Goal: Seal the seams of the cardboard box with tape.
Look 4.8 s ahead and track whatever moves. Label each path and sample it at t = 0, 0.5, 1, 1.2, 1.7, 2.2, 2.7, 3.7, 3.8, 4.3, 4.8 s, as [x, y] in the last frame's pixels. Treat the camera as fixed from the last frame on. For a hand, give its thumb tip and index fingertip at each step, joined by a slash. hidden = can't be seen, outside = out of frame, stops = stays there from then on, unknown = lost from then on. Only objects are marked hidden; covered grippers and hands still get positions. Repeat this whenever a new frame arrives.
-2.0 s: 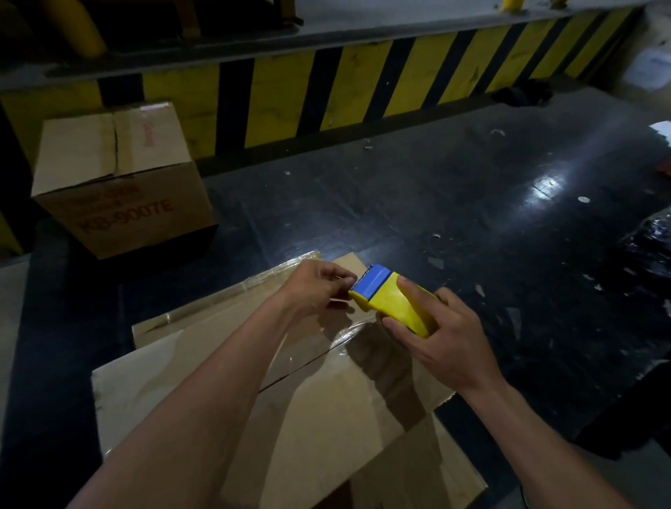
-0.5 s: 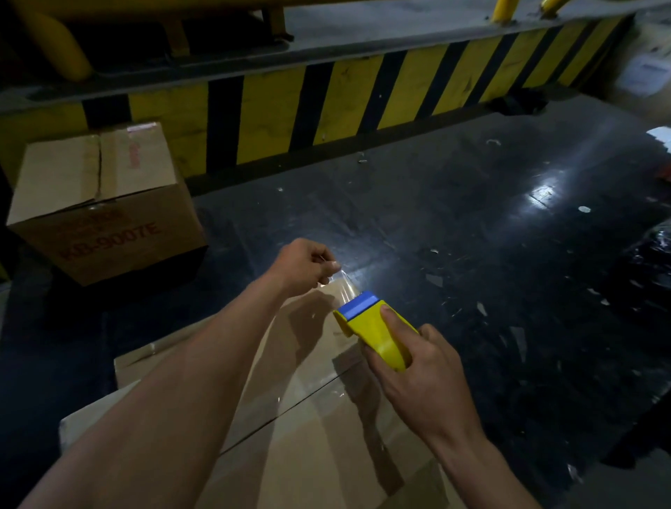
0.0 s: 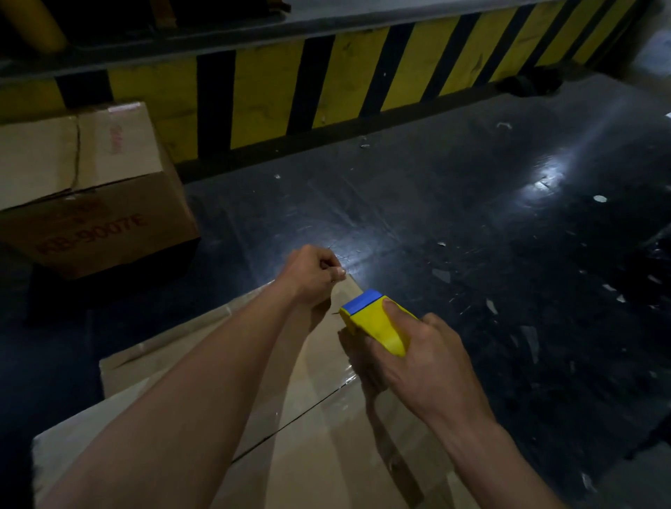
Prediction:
yellow and blue tape dispenser: [377, 324] [376, 320] [374, 320] [373, 322] [374, 321] [375, 324] [398, 352] [414, 368] [414, 368] [429, 387] [430, 391]
left hand: [343, 272]/[340, 275] [343, 270]/[341, 276] [345, 270]/[339, 261] [344, 269]/[337, 267] [339, 272]/[323, 296] [343, 288]/[348, 277] [341, 289]/[347, 275] [370, 320]/[367, 299] [370, 327]/[365, 298] [371, 327]/[367, 290] [383, 342]/[375, 307]
right hand: [369, 335]/[382, 297] [365, 329]/[379, 291] [364, 325]/[378, 293] [362, 326]/[378, 290] [363, 326]/[380, 289] [360, 326]/[379, 289] [386, 356]/[399, 320] [402, 368]/[410, 337] [400, 368]/[411, 333] [422, 384]/[439, 372] [417, 396]/[427, 350]

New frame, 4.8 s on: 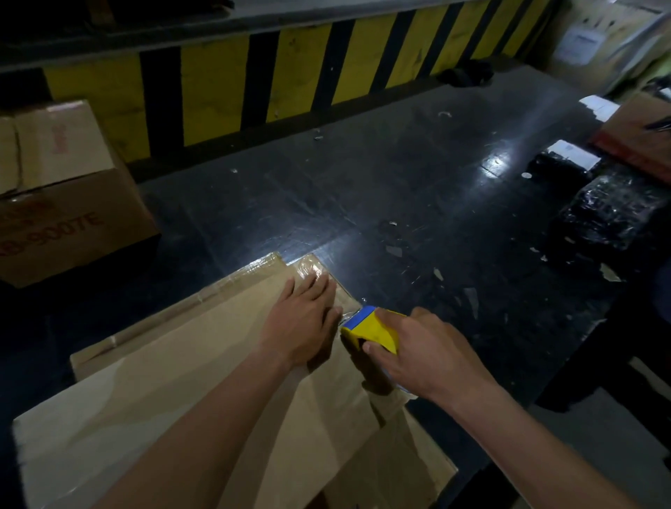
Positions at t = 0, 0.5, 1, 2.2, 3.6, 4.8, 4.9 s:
yellow and blue tape dispenser: [375, 335] [388, 346] [399, 359] [403, 360] [434, 406] [463, 469] [461, 481]
left hand: [338, 305]/[331, 278] [344, 312]/[335, 280] [349, 313]/[339, 280] [353, 317]/[359, 308] [380, 356]/[371, 321] [406, 361]/[369, 307] [403, 348]/[365, 299]
right hand: [364, 339]/[372, 304] [382, 350]/[387, 323] [393, 361]/[402, 339] [395, 365]/[402, 325] [430, 427]/[436, 371] [457, 468]/[453, 433] [456, 482]/[448, 442]

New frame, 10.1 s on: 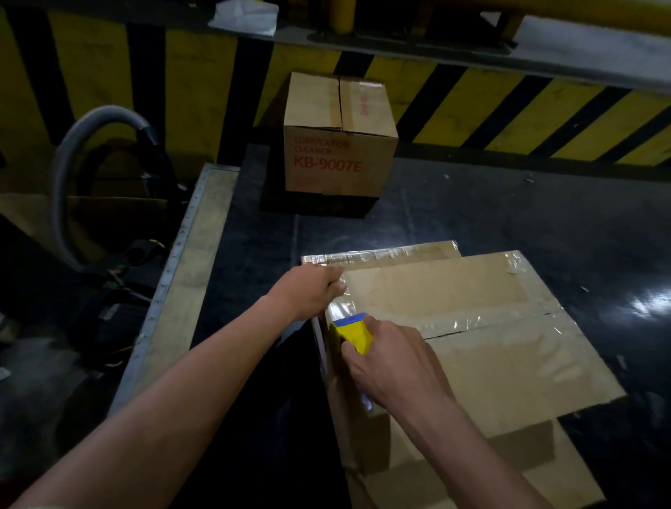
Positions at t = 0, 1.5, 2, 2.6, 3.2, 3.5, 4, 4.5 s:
yellow and blue tape dispenser: [358, 341] [363, 342] [361, 351] [372, 390] [380, 416] [382, 432] [389, 458] [407, 488]
left hand: [344, 286]/[340, 272] [344, 282]/[343, 267] [354, 298]/[343, 267] [365, 321]/[350, 280] [370, 344]/[350, 295] [374, 346]/[351, 295] [380, 359]/[350, 296] [381, 375]/[360, 313]
right hand: [350, 338]/[365, 343] [354, 328]/[370, 322] [351, 355]/[367, 338] [364, 396]/[379, 377] [374, 422]/[389, 409] [376, 437]/[391, 412] [380, 465]/[395, 414] [398, 496]/[413, 424]

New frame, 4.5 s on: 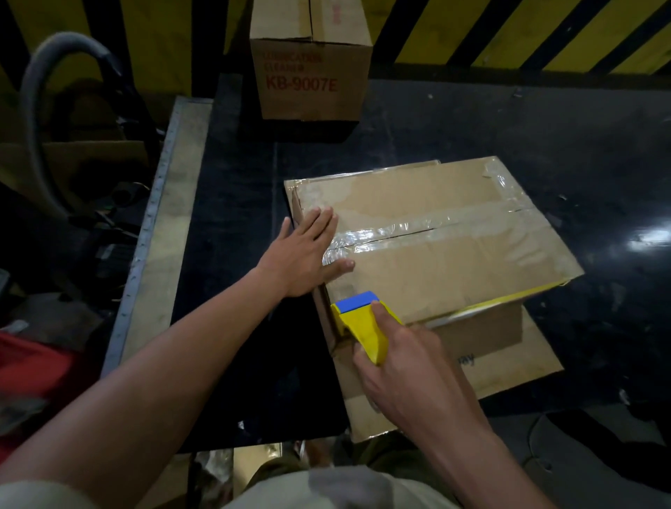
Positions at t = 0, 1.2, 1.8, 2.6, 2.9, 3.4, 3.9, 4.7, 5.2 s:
yellow and blue tape dispenser: [367, 329] [373, 374] [381, 396] [392, 425] [387, 417] [389, 405] [617, 362] [667, 308] [637, 305]
left hand: [352, 261]/[333, 213] [364, 277]/[341, 226] [371, 292]/[342, 225] [372, 300]/[350, 241] [373, 296]/[351, 238] [372, 291]/[350, 235] [414, 276]/[394, 235] [555, 263]/[535, 229] [549, 264]/[533, 229]
right hand: [359, 333]/[373, 283] [358, 368]/[379, 310] [365, 390]/[386, 325] [371, 410]/[394, 341] [367, 399]/[391, 334] [385, 396]/[386, 391] [506, 342]/[521, 315] [596, 303]/[603, 301] [589, 306]/[586, 297]

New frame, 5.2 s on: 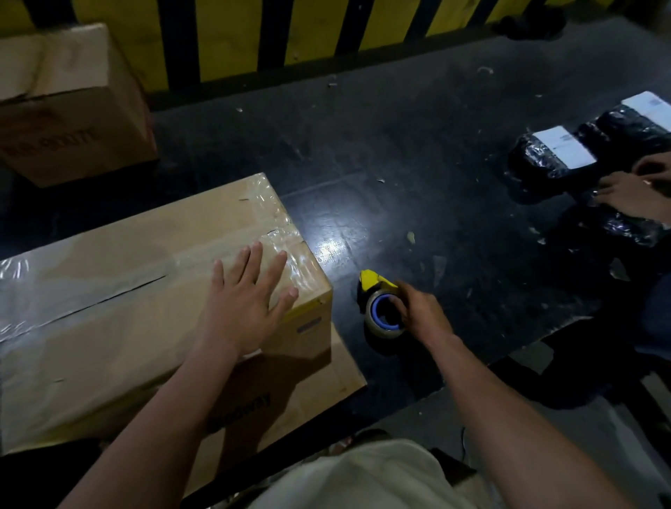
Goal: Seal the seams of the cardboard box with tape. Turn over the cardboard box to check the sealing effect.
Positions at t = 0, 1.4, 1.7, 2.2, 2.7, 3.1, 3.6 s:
yellow and blue tape dispenser: [383, 304] [294, 345] stops
large cardboard box with yellow stripe: [173, 320] [178, 316] [149, 288] [48, 194] outside outside [44, 183]
left hand: [290, 287]/[279, 249] [75, 331]/outside [23, 309]/outside outside outside outside outside
right hand: [392, 298]/[395, 285] [253, 275]/[271, 243] [236, 252]/[270, 210] [207, 188]/[241, 125] [200, 155]/[230, 110] [210, 93]/[234, 96] [214, 163]/[252, 140]

